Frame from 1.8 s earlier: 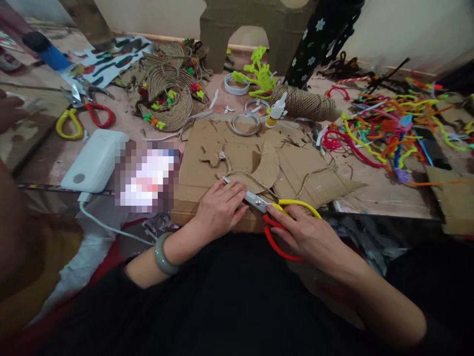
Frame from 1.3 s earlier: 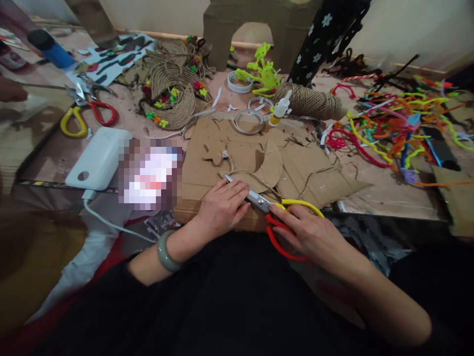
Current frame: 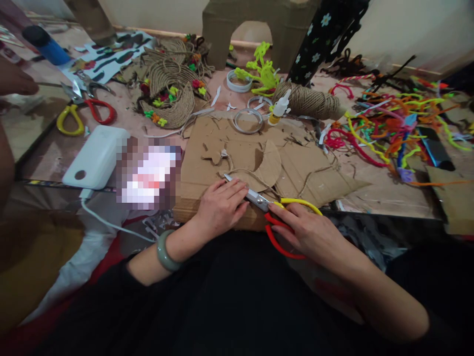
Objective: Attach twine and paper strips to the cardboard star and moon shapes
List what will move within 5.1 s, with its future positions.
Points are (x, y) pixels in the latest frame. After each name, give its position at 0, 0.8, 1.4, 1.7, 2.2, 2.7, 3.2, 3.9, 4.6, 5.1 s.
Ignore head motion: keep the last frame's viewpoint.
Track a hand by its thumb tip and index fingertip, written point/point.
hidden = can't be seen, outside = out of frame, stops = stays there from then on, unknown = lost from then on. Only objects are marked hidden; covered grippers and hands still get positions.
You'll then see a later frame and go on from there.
left hand: (246, 200)/(250, 191) (244, 202)/(250, 191) (227, 190)/(228, 182) stops
right hand: (273, 224)/(270, 206) (274, 225)/(269, 206) (275, 224)/(269, 204) (275, 224)/(269, 204) (276, 224)/(270, 203) (279, 222)/(273, 202) (279, 221)/(274, 201) (279, 217)/(274, 198) (279, 216)/(269, 200) (276, 220)/(271, 202)

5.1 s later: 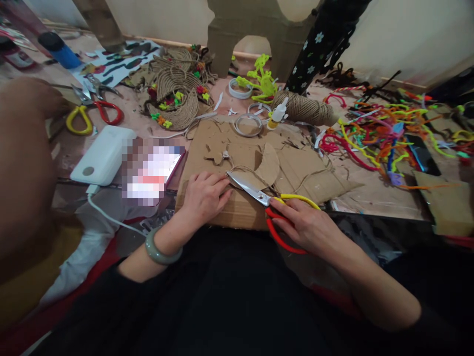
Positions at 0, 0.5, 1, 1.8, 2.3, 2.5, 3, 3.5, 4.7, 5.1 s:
large scissors with red and yellow handles: (273, 204) (272, 205) (278, 206) (338, 179) (340, 177) (338, 176) (347, 174) (342, 171) hidden (362, 188)
left hand: (229, 189)/(230, 182) (228, 189)/(229, 182) (229, 189)/(229, 183) (228, 190)/(228, 182) (214, 183)/(221, 181) (219, 184)/(224, 183) (227, 189)/(227, 187) (230, 192)/(231, 186) (240, 201)/(240, 186) (237, 200)/(236, 185)
right hand: (274, 217)/(270, 201) (275, 219)/(269, 202) (282, 219)/(274, 201) (335, 193)/(343, 177) (337, 187)/(348, 173) (336, 186)/(346, 174) (345, 183)/(356, 174) (346, 175)/(348, 168) unknown

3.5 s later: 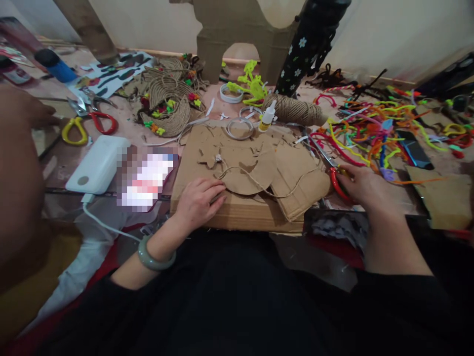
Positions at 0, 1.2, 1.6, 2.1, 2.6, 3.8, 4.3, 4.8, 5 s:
large scissors with red and yellow handles: (334, 169) hidden (354, 186) (364, 200) (319, 178) (294, 173) stops
length of jute twine: (260, 187) (260, 187) (260, 187) (260, 187) (260, 187) (215, 176) (215, 183) stops
cardboard crescent moon: (261, 173) (261, 173) (261, 173) (261, 173) (261, 173) (251, 154) (250, 164) stops
left hand: (224, 195)/(225, 189) (233, 204)/(234, 189) (231, 202)/(230, 188) (230, 198)/(227, 186) (230, 198)/(227, 185) (219, 198)/(221, 195) (217, 196)/(219, 190) (216, 194)/(219, 190) (213, 191)/(219, 188)

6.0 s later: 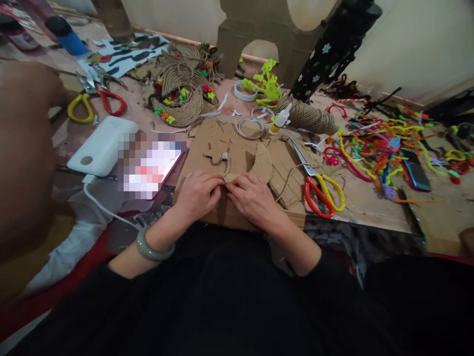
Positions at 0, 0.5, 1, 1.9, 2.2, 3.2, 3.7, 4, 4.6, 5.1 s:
thin roll of white tape: (250, 129) (250, 129) (250, 129) (250, 129) (246, 126) (245, 151) (242, 164) (255, 169) (253, 175) (248, 175)
length of jute twine: (225, 179) (224, 182) (223, 182) (255, 204) (255, 205) (244, 203) stops
cardboard crescent moon: (261, 166) (262, 166) (261, 167) (254, 177) stops
left hand: (218, 186)/(223, 185) (215, 183)/(220, 181) (214, 185)/(219, 181) (219, 184)/(222, 181) (218, 185)/(222, 182) (215, 178)/(215, 180) (232, 175)/(230, 170) (227, 178)/(223, 179) (222, 173)/(223, 169) (233, 181)/(234, 184)
right hand: (228, 194)/(226, 186) (229, 194)/(226, 185) (228, 196)/(226, 185) (259, 160)/(256, 153) (249, 134)/(249, 134) (252, 164)/(249, 167) (246, 184)/(241, 186) (252, 183)/(243, 177) (249, 182)/(244, 183) (244, 183)/(239, 180)

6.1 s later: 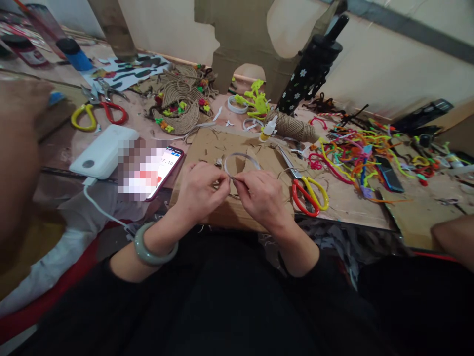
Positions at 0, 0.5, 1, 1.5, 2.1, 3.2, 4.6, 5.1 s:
thin roll of white tape: (241, 166) (278, 148) (305, 137) (297, 151) stops
short white tape strip: hidden (221, 167) (229, 170) (243, 166) (240, 175) (248, 167) (233, 173) (230, 175)
left hand: (227, 179)/(226, 186) (222, 169)/(223, 177) (235, 176)/(231, 171) (245, 182)/(241, 166) (240, 177)/(239, 176) (240, 183)/(243, 184) (233, 186)/(241, 184) (233, 187)/(241, 186)
right hand: (235, 181)/(233, 184) (282, 158)/(276, 154) (305, 138)/(296, 135) (243, 173)/(229, 171) (242, 180)/(243, 187) (251, 166)/(246, 164) (241, 183)/(233, 183) (240, 182)/(233, 184)

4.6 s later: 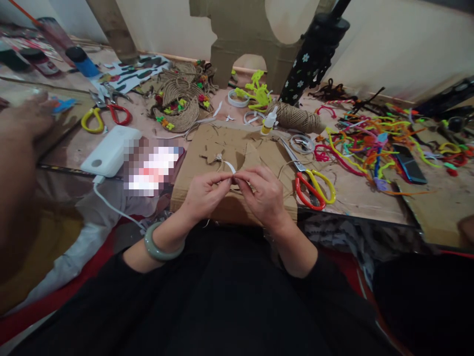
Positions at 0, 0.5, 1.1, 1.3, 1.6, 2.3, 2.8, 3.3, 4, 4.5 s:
short white tape strip: (230, 167) (228, 169) (226, 167) (226, 168) (226, 169) (206, 161) (205, 157) (206, 157) (205, 157) (180, 157)
left hand: (231, 180)/(239, 178) (230, 181)/(239, 180) (229, 179)/(237, 179) (229, 181)/(238, 180) (229, 180)/(237, 180) (208, 171)/(211, 170) (210, 171)/(210, 165) (211, 171)/(213, 165) (213, 169)/(212, 165) (195, 186)/(190, 158)
right hand: (237, 177)/(231, 178) (237, 176)/(231, 178) (236, 176)/(230, 177) (236, 176)/(231, 177) (236, 177)/(229, 177) (253, 240)/(248, 242) (255, 207)/(251, 203) (247, 217)/(247, 216) (252, 220)/(249, 214) (278, 255)/(279, 256)

